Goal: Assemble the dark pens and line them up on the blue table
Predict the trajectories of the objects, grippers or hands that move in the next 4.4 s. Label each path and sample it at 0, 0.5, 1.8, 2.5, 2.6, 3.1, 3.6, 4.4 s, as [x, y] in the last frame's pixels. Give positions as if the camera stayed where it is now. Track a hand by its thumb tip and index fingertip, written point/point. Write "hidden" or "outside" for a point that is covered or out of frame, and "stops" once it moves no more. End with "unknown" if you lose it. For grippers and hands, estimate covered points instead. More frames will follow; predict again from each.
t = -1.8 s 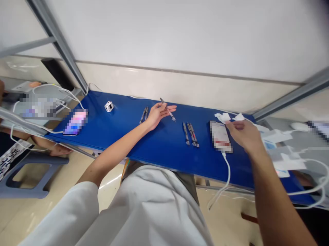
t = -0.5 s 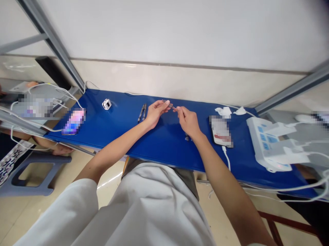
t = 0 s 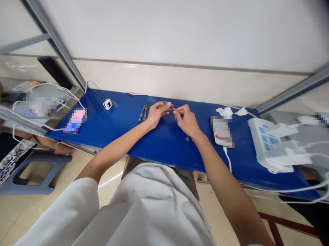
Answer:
dark pen with gray barrel: [172, 109] [171, 108] [168, 105] [167, 104] [169, 106] [171, 107] [171, 108] [169, 106]
left hand: [171, 102]/[168, 107] [171, 102]/[165, 109] [163, 94]/[163, 99] [162, 94]/[163, 98] [168, 96]/[168, 101] [175, 106]/[172, 105] [175, 105]/[172, 107] [170, 99]/[168, 105]

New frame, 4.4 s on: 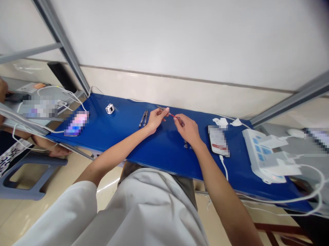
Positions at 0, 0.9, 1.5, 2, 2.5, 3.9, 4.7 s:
left hand: [170, 107]/[168, 112] [177, 116]/[174, 117] [177, 116]/[175, 117] [176, 116]/[175, 117] [176, 114]/[174, 116] stops

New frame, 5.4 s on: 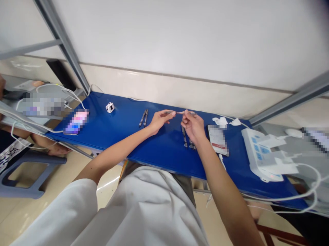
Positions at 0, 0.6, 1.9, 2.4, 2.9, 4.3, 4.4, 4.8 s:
dark pen with gray barrel: [184, 113] [189, 114] [203, 109] [192, 111] [182, 118] [173, 114] stops
dark gray pen: [184, 137] [184, 137] [175, 131] [165, 108] [157, 106] [154, 112] stops
left hand: [176, 113]/[176, 112] [180, 121]/[179, 119] [179, 133]/[179, 132] [167, 110]/[170, 110] [160, 102]/[163, 102] [171, 108]/[174, 108] [171, 108]/[174, 107] [173, 109]/[168, 113]
right hand: [185, 110]/[185, 115] [193, 108]/[188, 114] [212, 108]/[200, 113] [190, 113]/[188, 112] [179, 114]/[177, 115] [173, 118]/[171, 121] stops

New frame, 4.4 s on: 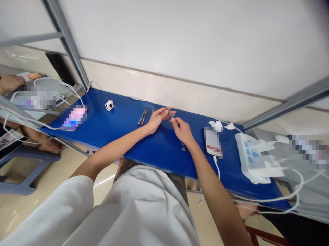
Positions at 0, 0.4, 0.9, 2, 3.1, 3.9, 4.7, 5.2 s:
dark pen with gray barrel: [172, 116] [170, 117] [173, 116] [172, 116] [170, 117] [159, 107] [155, 108] [156, 108]
left hand: [170, 109]/[173, 109] [172, 110]/[166, 114] [174, 115]/[174, 111] [175, 111]/[169, 116] [175, 115]/[174, 113] [164, 105]/[161, 107] [154, 102]/[156, 106] [155, 103]/[157, 106]
right hand: [171, 119]/[170, 123] [170, 120]/[170, 124] [172, 119]/[173, 124] [174, 121]/[175, 121] [173, 119]/[171, 121] [165, 113]/[163, 111] [168, 115]/[164, 110] [167, 115]/[164, 111]

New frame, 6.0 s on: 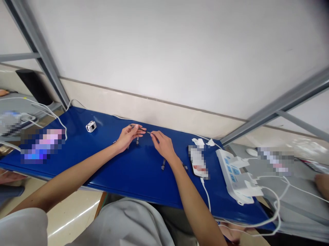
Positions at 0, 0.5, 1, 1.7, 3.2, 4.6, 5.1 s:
dark pen with gray barrel: [143, 131] [145, 133] [145, 136] [144, 135] [143, 135] [146, 138] [149, 137]
left hand: [138, 125]/[142, 127] [145, 132]/[147, 131] [147, 138]/[147, 135] [147, 137]/[146, 134] [145, 137]/[145, 134] stops
right hand: [152, 136]/[150, 133] [150, 137]/[149, 135] [149, 139]/[150, 139] [147, 139]/[148, 138] [148, 138]/[146, 137] [148, 139]/[147, 139] [150, 135]/[151, 142]

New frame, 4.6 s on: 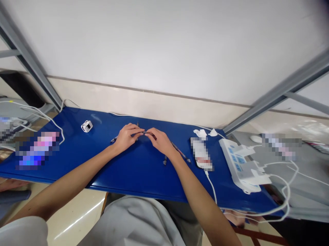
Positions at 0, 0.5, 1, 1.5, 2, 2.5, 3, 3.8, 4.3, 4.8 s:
dark pen with gray barrel: [145, 133] [148, 132] [151, 129] [153, 130] [154, 132] [154, 131] [160, 127] [181, 132] [180, 133] [175, 130]
left hand: [143, 133]/[145, 130] [143, 132]/[145, 129] [145, 133]/[146, 130] [144, 135]/[149, 127] [144, 137]/[148, 131] [143, 138]/[146, 131] [146, 136]/[147, 129] [135, 133]/[142, 128] [135, 133]/[142, 126] [133, 136]/[145, 128]
right hand: [147, 134]/[146, 134] [149, 130]/[150, 137] [154, 126]/[153, 127] [152, 128]/[154, 130] [150, 129]/[154, 131] [150, 129]/[153, 132] [166, 119]/[165, 124] [195, 122]/[188, 133] [194, 122]/[188, 134] [190, 118]/[182, 131]

